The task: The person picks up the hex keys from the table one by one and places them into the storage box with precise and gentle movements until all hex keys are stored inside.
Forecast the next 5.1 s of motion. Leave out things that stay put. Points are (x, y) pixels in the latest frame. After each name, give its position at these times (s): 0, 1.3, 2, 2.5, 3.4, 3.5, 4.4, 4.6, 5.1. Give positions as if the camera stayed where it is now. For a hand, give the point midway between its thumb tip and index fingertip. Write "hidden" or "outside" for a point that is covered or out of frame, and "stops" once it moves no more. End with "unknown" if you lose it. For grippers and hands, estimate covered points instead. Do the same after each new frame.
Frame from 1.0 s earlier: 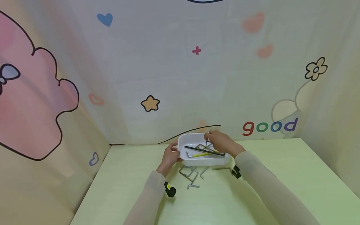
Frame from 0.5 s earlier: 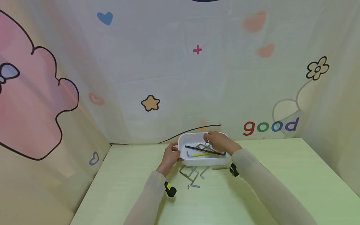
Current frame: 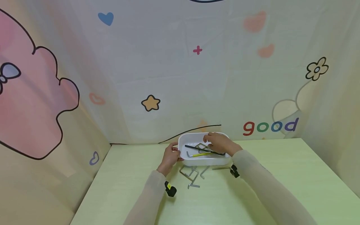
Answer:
long brass-colored hex key: (221, 168) (221, 168) (221, 168) (221, 168) (220, 173) stops
right hand: (207, 142) (211, 150) (215, 162) (219, 168) (221, 170) stops

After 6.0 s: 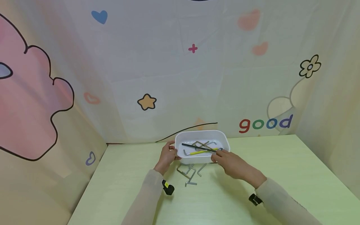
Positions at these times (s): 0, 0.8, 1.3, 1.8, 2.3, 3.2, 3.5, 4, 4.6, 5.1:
long brass-colored hex key: (214, 162) (209, 149) (207, 141) (204, 137) (202, 136) (201, 147) (200, 151) stops
right hand: (216, 159) (212, 147) (209, 140) (207, 135) (204, 136) (202, 137) (202, 139) (208, 139) (218, 140) (224, 140)

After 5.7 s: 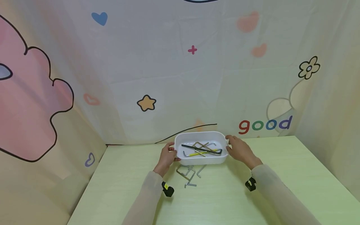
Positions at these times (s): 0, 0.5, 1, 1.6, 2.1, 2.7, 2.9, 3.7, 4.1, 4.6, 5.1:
left hand: (179, 144) (179, 144) (179, 144) (177, 143) (175, 140) (182, 152) (186, 156) (194, 173) (194, 177) (194, 179) (193, 182)

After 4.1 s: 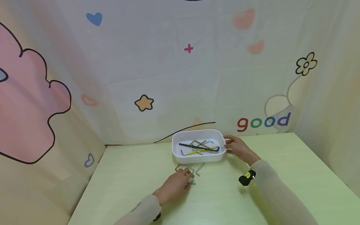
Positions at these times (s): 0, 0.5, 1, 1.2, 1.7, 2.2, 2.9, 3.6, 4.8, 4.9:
short silver hex key: (193, 184) (193, 183) (192, 184) (192, 184) (193, 184) (192, 181) (189, 174) (189, 160) (191, 143) (191, 143)
left hand: (193, 176) (193, 178) (192, 181) (192, 181) (193, 180) (194, 176) (189, 168) (189, 158) (190, 141) (190, 141)

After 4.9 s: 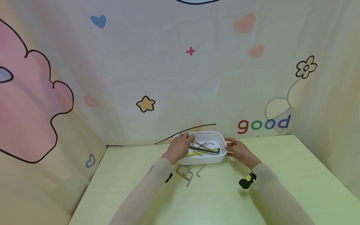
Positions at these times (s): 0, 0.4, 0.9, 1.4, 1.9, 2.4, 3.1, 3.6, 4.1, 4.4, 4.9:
left hand: (191, 142) (191, 141) (194, 141) (193, 142) (191, 145) (192, 152) (191, 162) (190, 168) (188, 171) stops

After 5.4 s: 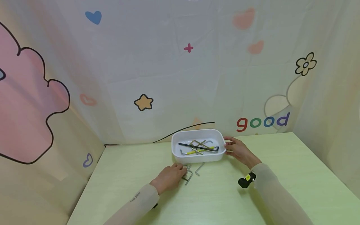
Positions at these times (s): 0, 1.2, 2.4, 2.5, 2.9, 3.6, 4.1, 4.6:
silver hex key: (186, 171) (185, 174) (184, 173) (184, 172) (183, 168) (184, 160) (186, 152) (189, 147)
left hand: (184, 172) (183, 174) (184, 166) (184, 166) (184, 163) (184, 153) (185, 146) (188, 141)

